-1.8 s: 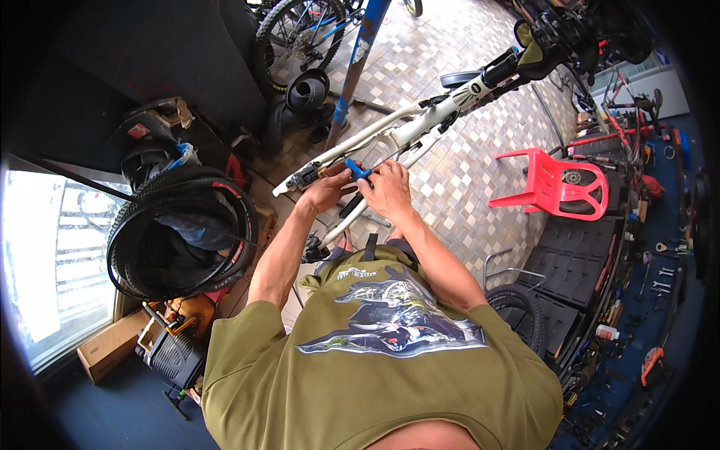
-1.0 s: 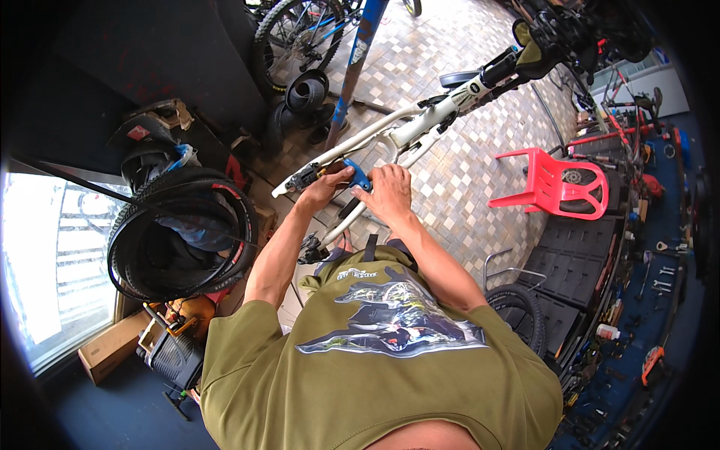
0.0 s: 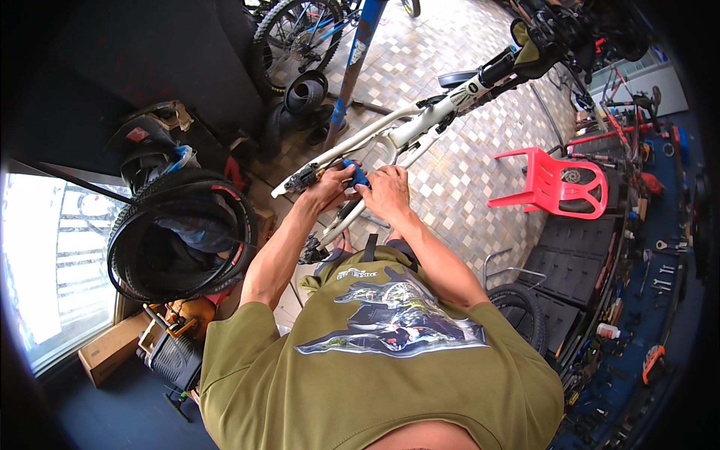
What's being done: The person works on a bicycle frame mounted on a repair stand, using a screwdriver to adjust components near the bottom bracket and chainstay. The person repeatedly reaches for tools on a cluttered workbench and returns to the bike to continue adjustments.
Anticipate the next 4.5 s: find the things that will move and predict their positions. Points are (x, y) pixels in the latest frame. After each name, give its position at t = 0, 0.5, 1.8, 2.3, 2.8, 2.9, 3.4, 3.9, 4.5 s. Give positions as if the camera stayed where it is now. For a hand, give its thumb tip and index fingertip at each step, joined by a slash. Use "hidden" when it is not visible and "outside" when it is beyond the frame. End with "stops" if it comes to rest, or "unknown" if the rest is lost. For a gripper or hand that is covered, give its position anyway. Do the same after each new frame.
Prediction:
blue T-handle hex driver: (357, 175) (355, 176) (347, 166) (433, 199) (463, 334) (458, 333) (466, 311) (462, 260) (457, 286)
white bicycle frame: (420, 124) (420, 124) (420, 124) (432, 138) (426, 123) (425, 124) (419, 116) stops
left hand: (351, 165)/(359, 164) (348, 163)/(357, 162) (319, 205)/(325, 202) (337, 227)/(326, 214) (362, 234)/(350, 227) (378, 241)/(367, 232) (405, 248)/(384, 236) outside/(512, 11) (539, 34)/(532, 34)
right hand: (358, 187)/(369, 181) (357, 186)/(367, 174) (351, 185)/(360, 170) (433, 212)/(442, 200) (458, 337)/(464, 334) (453, 337)/(460, 334) (462, 313)/(467, 311) (461, 263)/(468, 260) (454, 286)/(459, 287)

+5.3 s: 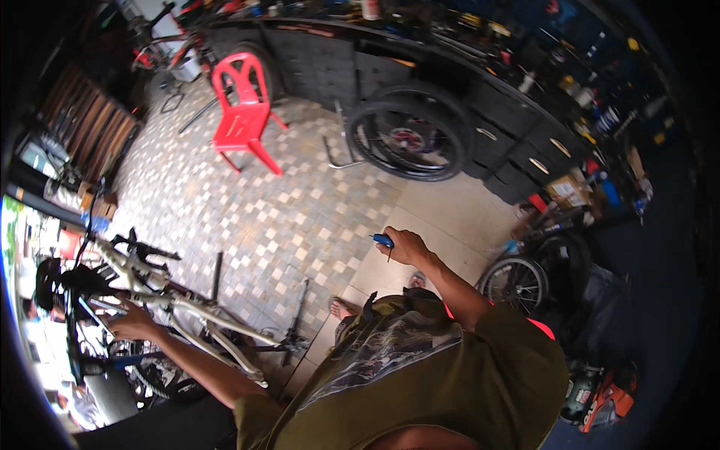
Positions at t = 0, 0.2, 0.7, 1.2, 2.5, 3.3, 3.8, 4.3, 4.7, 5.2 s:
blue T-handle hex driver: (384, 241) (433, 234) (470, 204) (493, 161) (540, 116) stops
bicycle wheel with knobby black tire: (405, 141) (405, 141) (405, 141) (402, 141) (475, 180) stops
left hand: (119, 290)/(104, 313) (304, 227)/(285, 217) (406, 170)/(403, 186) (404, 134)/(412, 109) (479, 157)/(484, 150) (484, 164)/(476, 152) (489, 150)/(485, 142) (495, 142)/(490, 137) (536, 116)/(536, 112) (546, 129)/(544, 127)
right hand: (380, 247)/(388, 239) (428, 238)/(436, 229) (467, 203)/(468, 198) (490, 160)/(500, 154) (541, 108)/(543, 109) (531, 87)/(530, 85) (524, 89)/(523, 86) (532, 97)/(532, 95) (553, 109)/(553, 108) (564, 131)/(564, 131)

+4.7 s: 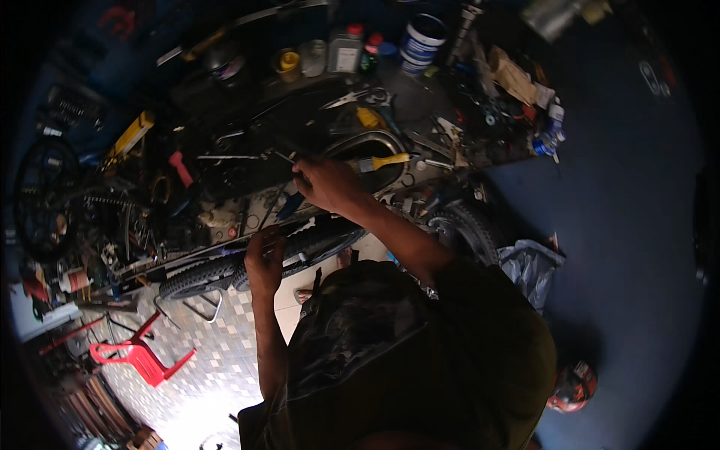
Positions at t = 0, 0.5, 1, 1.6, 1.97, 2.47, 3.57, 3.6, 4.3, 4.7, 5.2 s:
left hand: (280, 240)/(275, 228) (311, 237)/(307, 227) (300, 245)/(296, 235) (299, 253)/(293, 242) (292, 260)/(283, 248) (284, 264)/(278, 254) (278, 272)/(269, 262) stops
right hand: (298, 181)/(299, 169) (345, 195)/(347, 186) (335, 198)/(338, 190) (325, 204)/(327, 196) (309, 209)/(309, 199) (296, 213)/(296, 203) (286, 221)/(285, 212) stops

